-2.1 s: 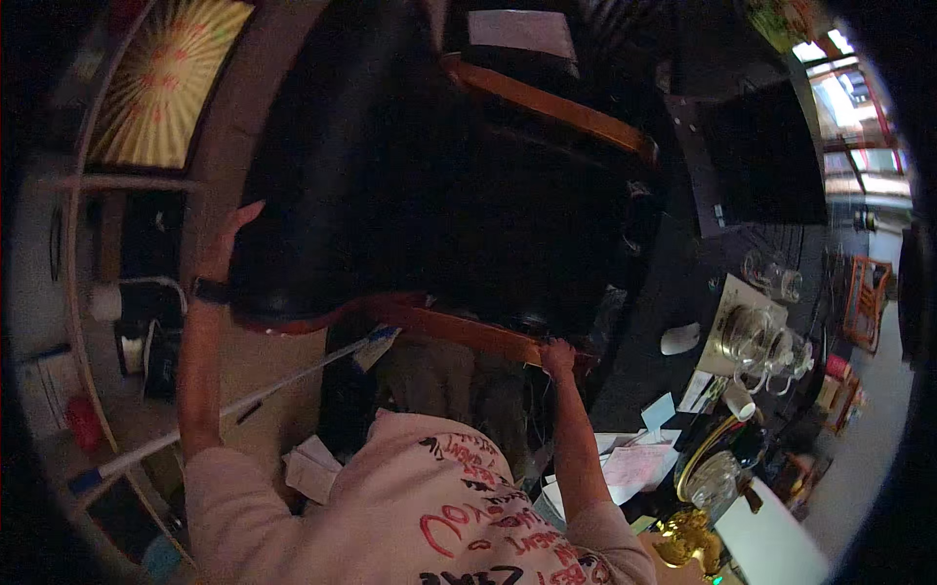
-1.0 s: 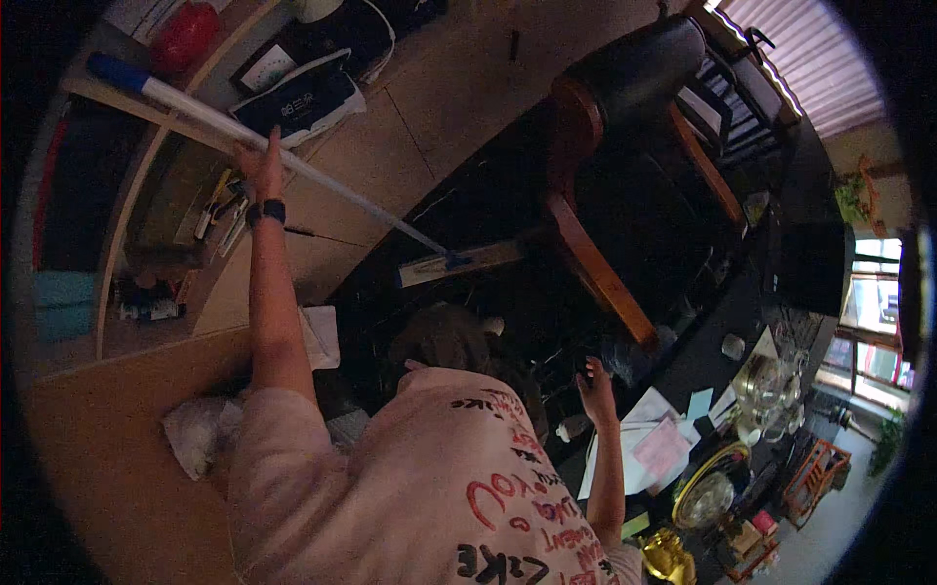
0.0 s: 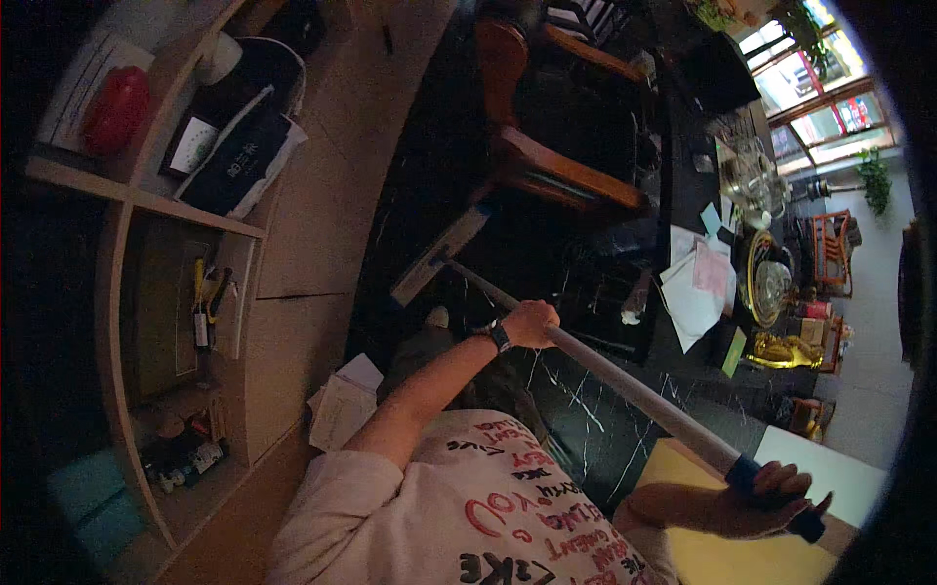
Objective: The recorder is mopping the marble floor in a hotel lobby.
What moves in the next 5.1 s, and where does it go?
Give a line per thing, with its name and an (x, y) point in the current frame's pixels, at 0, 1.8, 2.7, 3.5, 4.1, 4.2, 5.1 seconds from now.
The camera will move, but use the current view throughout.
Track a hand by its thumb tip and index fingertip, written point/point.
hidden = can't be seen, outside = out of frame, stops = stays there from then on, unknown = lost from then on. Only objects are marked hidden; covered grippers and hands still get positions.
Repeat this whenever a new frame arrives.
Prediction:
flat mop with silver pole and blue grip: (564, 341) (606, 253) (396, 369) (462, 365) (438, 388) (435, 385) (312, 242)
left hand: (556, 342)/(546, 335) (598, 269)/(590, 259) (347, 411)/(337, 412) (466, 475)/(469, 463) (422, 461)/(425, 452) (419, 436)/(426, 431) (324, 199)/(320, 203)
right hand: (800, 501)/(827, 486) (847, 287)/(858, 260) (545, 182)/(551, 165) (541, 181)/(539, 180) (547, 196)/(540, 191) (546, 197)/(541, 192) (526, 143)/(520, 133)

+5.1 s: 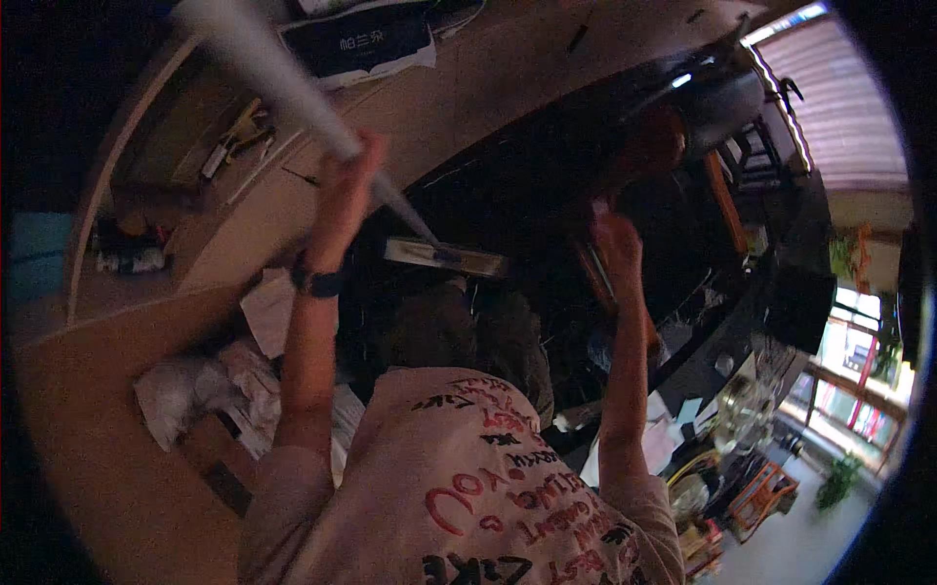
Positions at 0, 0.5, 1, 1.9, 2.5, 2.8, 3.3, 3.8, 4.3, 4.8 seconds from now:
flat mop with silver pole and blue grip: (356, 158) (551, 446) (468, 483) (523, 334) (464, 344) (466, 317) (495, 235) (485, 280) (524, 217) (571, 122)
left hand: (380, 147)/(377, 145) (558, 434)/(567, 429) (472, 490)/(479, 484) (531, 354)/(522, 344) (458, 374)/(463, 365) (437, 394)/(453, 388) (464, 328)/(473, 323) (468, 356)/(466, 350) (503, 271)/(499, 267) (562, 153)/(568, 146)
right hand: (602, 232)/(605, 218) outside/(713, 574) outside outside/(513, 582) (442, 521)/(435, 501) (393, 536)/(403, 527) (397, 434)/(415, 437) (401, 497)/(413, 486) (437, 402)/(471, 406) (511, 198)/(531, 211)

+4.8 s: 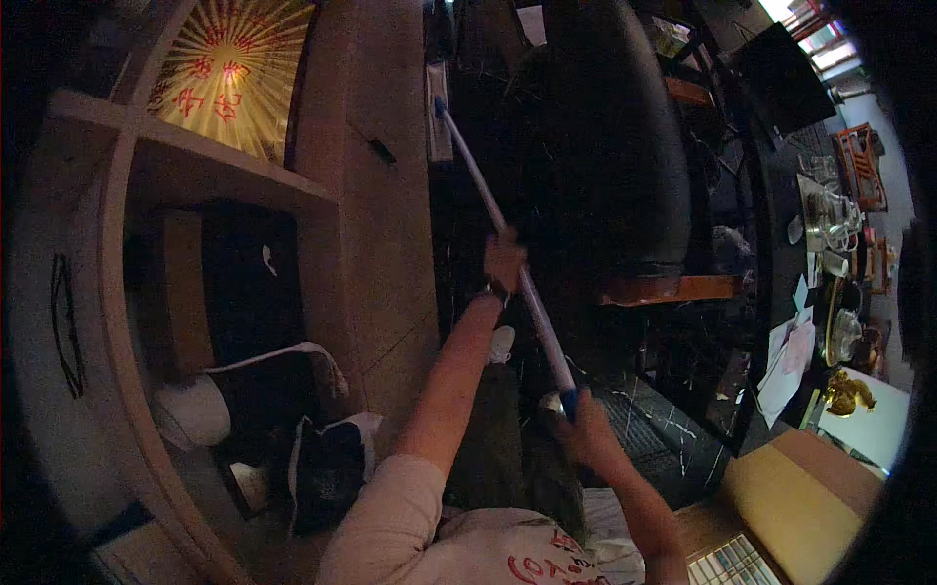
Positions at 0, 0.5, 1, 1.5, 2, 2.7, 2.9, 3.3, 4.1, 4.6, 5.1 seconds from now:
flat mop with silver pole and blue grip: (505, 241) (491, 180) (540, 342) (526, 294) (553, 271) (579, 443) (581, 440) (596, 393) (616, 382) (634, 457) (616, 435)
left hand: (525, 253)/(521, 241) (505, 269)/(519, 245) (572, 417)/(568, 413) (537, 365)/(541, 354) (569, 330)/(576, 324) (591, 494)/(592, 478) (591, 502)/(597, 487) (614, 442)/(612, 432) (624, 431)/(627, 411) (649, 483)/(649, 466) (622, 457)/(621, 443)
right hand: (568, 417)/(587, 393) (517, 301)/(532, 280) (570, 505)/(577, 484) (542, 458)/(546, 445) (586, 418)/(592, 398) outside/(632, 581) outside (637, 577)/(646, 566) (659, 553)/(674, 525) (707, 568)/(711, 554) (693, 552)/(699, 536)

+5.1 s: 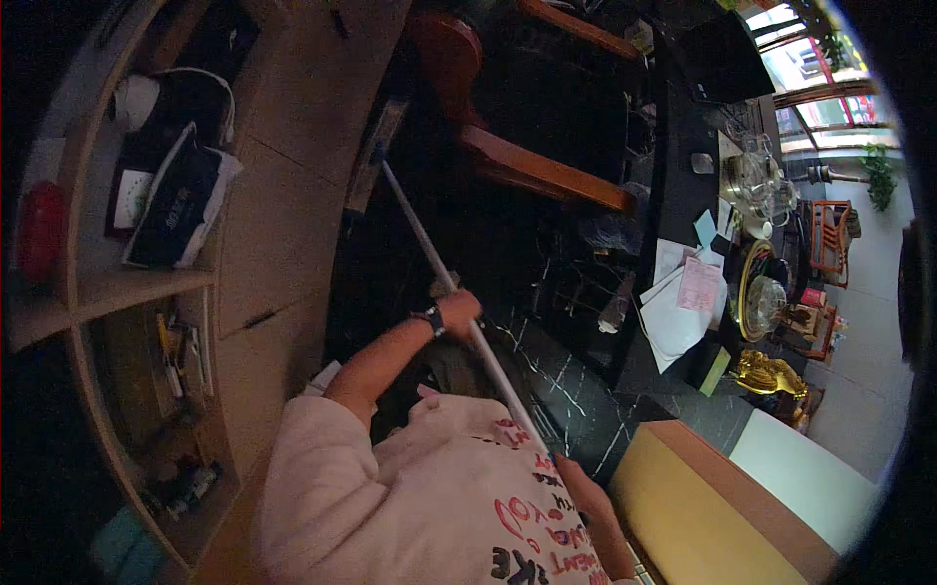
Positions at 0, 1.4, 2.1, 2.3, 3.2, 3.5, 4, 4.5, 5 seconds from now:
flat mop with silver pole and blue grip: (454, 292) (500, 402) (558, 434) (558, 434) (507, 429) (510, 437) (519, 425) (577, 433) (612, 436)
left hand: (464, 339)/(466, 324) (510, 416)/(506, 397) (574, 446)/(572, 436) (567, 447)/(566, 438) (503, 430)/(499, 418) (509, 437)/(508, 426) (509, 412)/(513, 406) (572, 425)/(573, 420) (625, 447)/(624, 441)
right hand: (540, 481)/(550, 464) (612, 505)/(614, 490) (661, 511)/(663, 498) (654, 513)/(652, 502) (598, 514)/(596, 497) (599, 518)/(597, 501) (614, 504)/(608, 485) (665, 500)/(663, 490) (704, 508)/(704, 498)

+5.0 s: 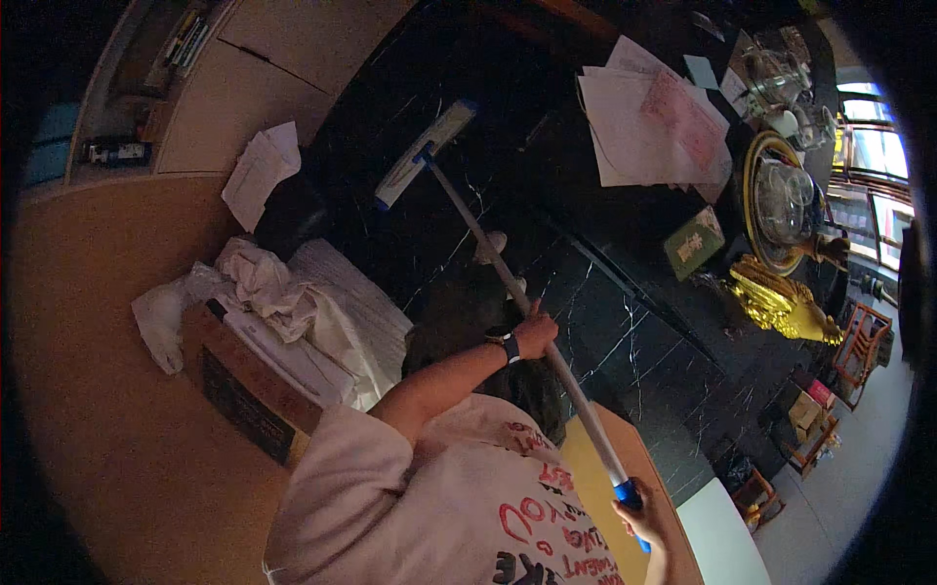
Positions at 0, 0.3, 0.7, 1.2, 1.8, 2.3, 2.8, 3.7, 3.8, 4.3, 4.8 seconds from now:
flat mop with silver pole and blue grip: (520, 298) (496, 253) (454, 200) (559, 291) (575, 314) (525, 304) (516, 313) (614, 350) (621, 352) (571, 347) (595, 363)
left hand: (539, 349)/(540, 339) (514, 279)/(512, 276) (455, 202)/(457, 199) (574, 320)/(578, 308) (610, 339)/(609, 329) (553, 329)/(554, 322) (545, 328)/(545, 325) (650, 356)/(649, 356) (660, 361)/(659, 361) (605, 351)/(603, 348) (619, 367)/(607, 354)
right hand: (612, 505)/(621, 490) (586, 447)/(596, 434) (526, 351)/(543, 324) (673, 451)/(677, 436) (723, 449)/(728, 428) (667, 443)/(672, 423) (639, 448)/(647, 420) (764, 456)/(767, 431) (779, 450)/(783, 421) (748, 443)/(748, 413) (753, 448)/(753, 422)

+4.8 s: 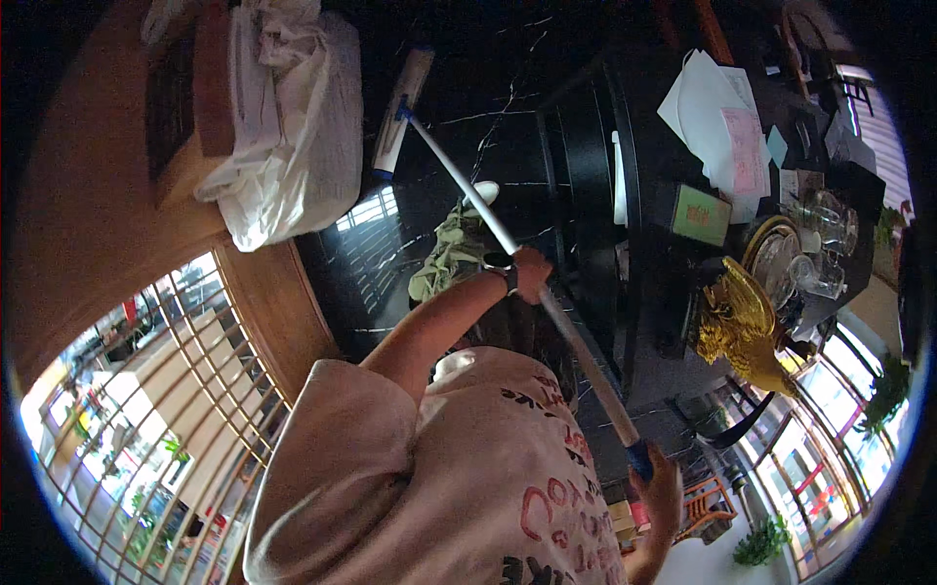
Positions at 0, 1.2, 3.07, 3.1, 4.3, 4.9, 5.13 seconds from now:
flat mop with silver pole and blue grip: (524, 268) (516, 339) (452, 376) (452, 381) (421, 343) (437, 356) (449, 386)
left hand: (535, 302)/(533, 280) (540, 338)/(529, 327) (459, 365)/(454, 356) (458, 367)/(452, 359) (434, 325)/(426, 321) (453, 341)/(446, 334) (459, 373)/(454, 367)
right hand: (633, 476)/(648, 445) (689, 487)/(704, 461) (596, 462)/(601, 442) (595, 468)/(600, 447) (588, 419)/(596, 390) (596, 427)/(607, 401) (589, 461)/(600, 443)

